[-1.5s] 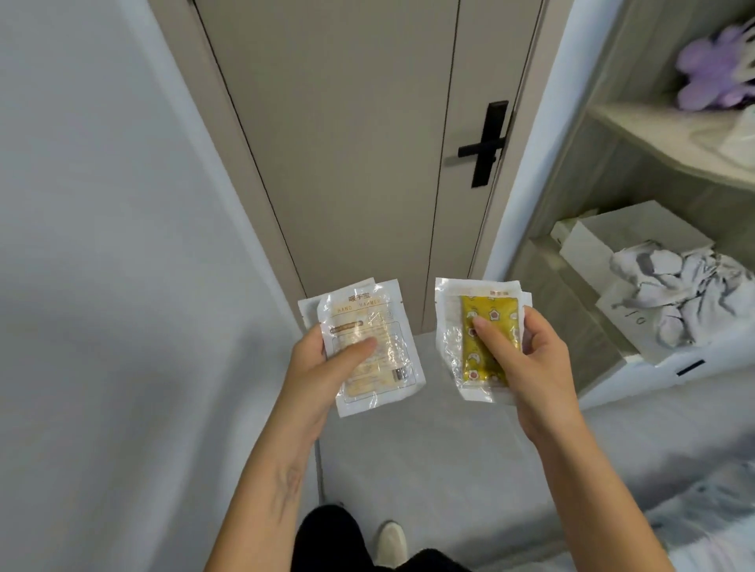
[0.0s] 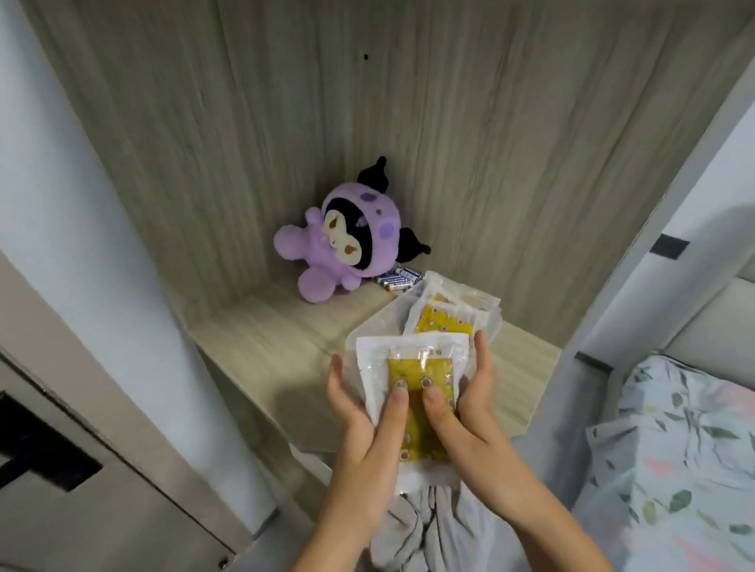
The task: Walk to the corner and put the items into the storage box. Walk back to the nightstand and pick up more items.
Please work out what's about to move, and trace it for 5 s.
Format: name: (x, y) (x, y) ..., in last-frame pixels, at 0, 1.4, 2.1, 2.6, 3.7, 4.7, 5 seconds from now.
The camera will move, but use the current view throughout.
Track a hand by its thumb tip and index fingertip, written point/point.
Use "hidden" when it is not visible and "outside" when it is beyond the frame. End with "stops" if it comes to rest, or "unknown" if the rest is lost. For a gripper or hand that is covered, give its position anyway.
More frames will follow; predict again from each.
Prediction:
stack of pale-backed sachets: (415, 409) (414, 368) (402, 375) (403, 371) hidden hidden hidden
stack of yellow sachets: (416, 401) (412, 364) (400, 371) (402, 370) hidden hidden hidden
left hand: (400, 388)/(358, 345) (450, 390)/(372, 313) (439, 382)/(361, 317) (428, 381)/(381, 328) unknown
right hand: (428, 394)/(474, 322) (414, 379)/(418, 372) (391, 385)/(395, 368) (387, 348)/(395, 359) unknown

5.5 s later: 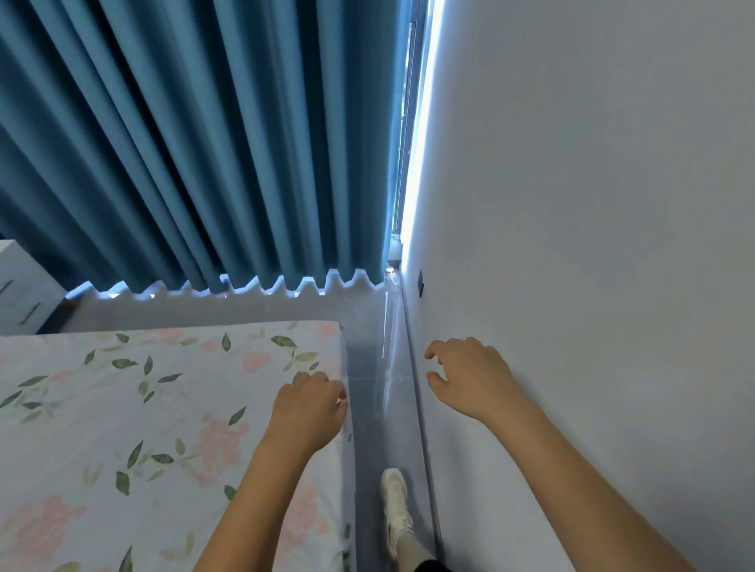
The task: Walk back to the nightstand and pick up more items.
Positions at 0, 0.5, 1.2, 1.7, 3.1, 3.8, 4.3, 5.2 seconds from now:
left hand: (346, 393)/(345, 387) (364, 228)/(367, 233) (294, 155)/(292, 161) (215, 136)/(215, 142) outside outside outside outside
right hand: (430, 365)/(424, 348) (419, 226)/(416, 224) (334, 137)/(339, 141) (249, 117)/(245, 119) outside outside outside outside

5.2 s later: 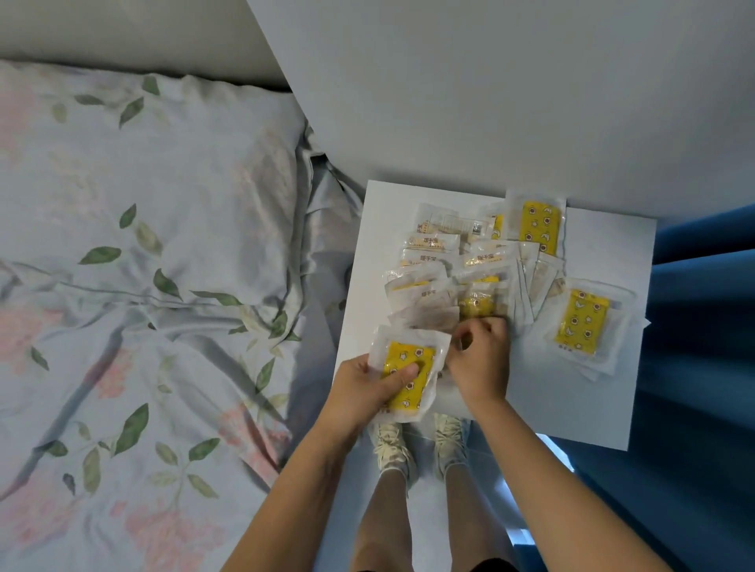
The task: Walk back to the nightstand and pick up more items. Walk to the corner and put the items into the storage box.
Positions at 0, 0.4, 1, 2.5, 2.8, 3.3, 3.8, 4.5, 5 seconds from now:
stack of yellow sachets: (407, 374) (424, 380) (425, 377) (429, 343) (358, 453) hidden hidden hidden hidden
stack of yellow sachets: (584, 321) (584, 321) (584, 321) (621, 347) (735, 393) hidden hidden hidden hidden
left hand: (417, 371)/(416, 365) (433, 379)/(428, 361) (430, 373)/(440, 367) (454, 359)/(448, 340) (422, 504)/(404, 434) unknown
right hand: (442, 339)/(455, 337) (455, 340)/(455, 332) (546, 314)/(555, 314) (615, 341)/(625, 322) outside/(738, 316) unknown

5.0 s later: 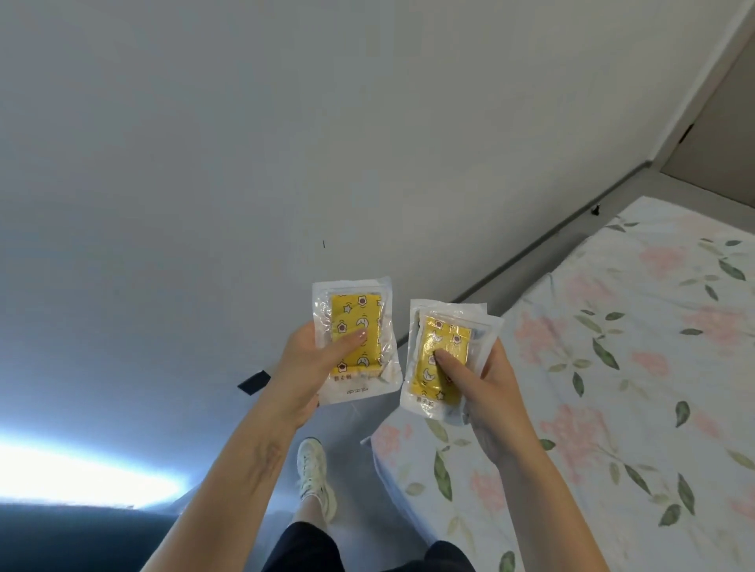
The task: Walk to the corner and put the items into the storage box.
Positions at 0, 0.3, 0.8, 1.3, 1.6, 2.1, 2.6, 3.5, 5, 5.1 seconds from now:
stack of yellow sachets: (356, 337) (349, 271) (342, 150) (420, 119) (515, 76) (607, 52) outside outside outside outside
stack of yellow sachets: (444, 361) (426, 294) (397, 167) (470, 133) (566, 90) (682, 59) outside outside outside outside
left hand: (364, 329)/(363, 316) (355, 264)/(356, 254) (349, 148)/(352, 141) (427, 116)/(430, 111) (523, 72)/(526, 66) (616, 47)/(617, 45) outside outside outside outside
right hand: (438, 349)/(451, 324) (424, 287)/(438, 270) (402, 168)/(421, 161) (474, 133)/(493, 129) (570, 91)/(590, 86) (686, 60)/(706, 54) outside outside outside outside

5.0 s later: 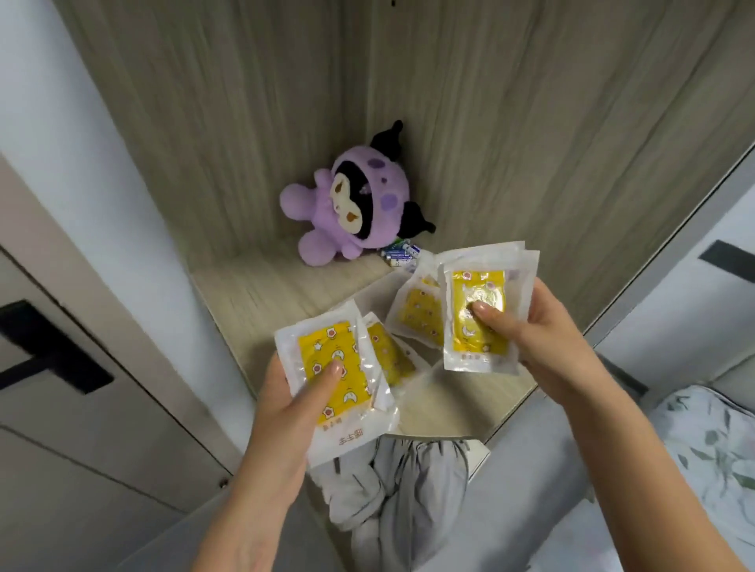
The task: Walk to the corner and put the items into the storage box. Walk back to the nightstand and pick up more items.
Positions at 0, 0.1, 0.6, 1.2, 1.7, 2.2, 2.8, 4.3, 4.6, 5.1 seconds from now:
stack of yellow sachets: (390, 354) (390, 354) hidden hidden (405, 367) hidden hidden (372, 355) hidden hidden
stack of yellow sachets: (335, 375) (343, 355) (376, 315) (382, 337) (433, 288) (411, 328) (410, 332) (399, 336) hidden hidden
stack of yellow sachets: (481, 310) (452, 298) (378, 318) (380, 339) (432, 286) (411, 328) (410, 332) (399, 336) hidden hidden
left hand: (339, 362)/(332, 335) (349, 342)/(324, 314) (375, 283)/(363, 270) (377, 327)/(359, 303) (407, 330)/(408, 308) (406, 344)/(395, 334) (408, 343)/(400, 321) (468, 538)/(477, 539) outside unknown
right hand: (475, 309)/(478, 278) (448, 294)/(439, 267) (371, 316)/(399, 258) (379, 355)/(374, 314) (435, 295)/(429, 285) (406, 334)/(421, 322) (416, 325)/(427, 317) outside unknown

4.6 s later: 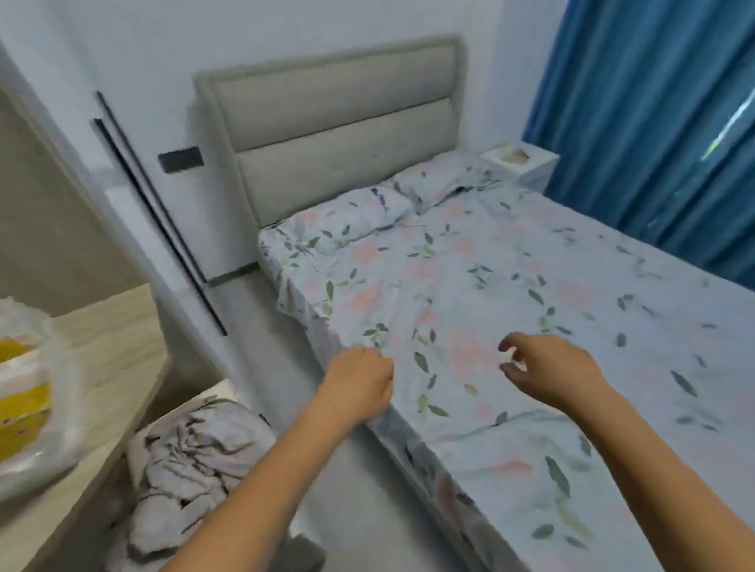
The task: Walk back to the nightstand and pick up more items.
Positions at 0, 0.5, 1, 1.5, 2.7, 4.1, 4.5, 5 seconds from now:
left hand: (395, 369)/(389, 369) outside outside outside outside outside (701, 128)/(689, 133) (616, 110)/(608, 115)
right hand: (503, 358)/(500, 341) outside outside outside outside outside (718, 121)/(704, 122) (629, 105)/(619, 107)

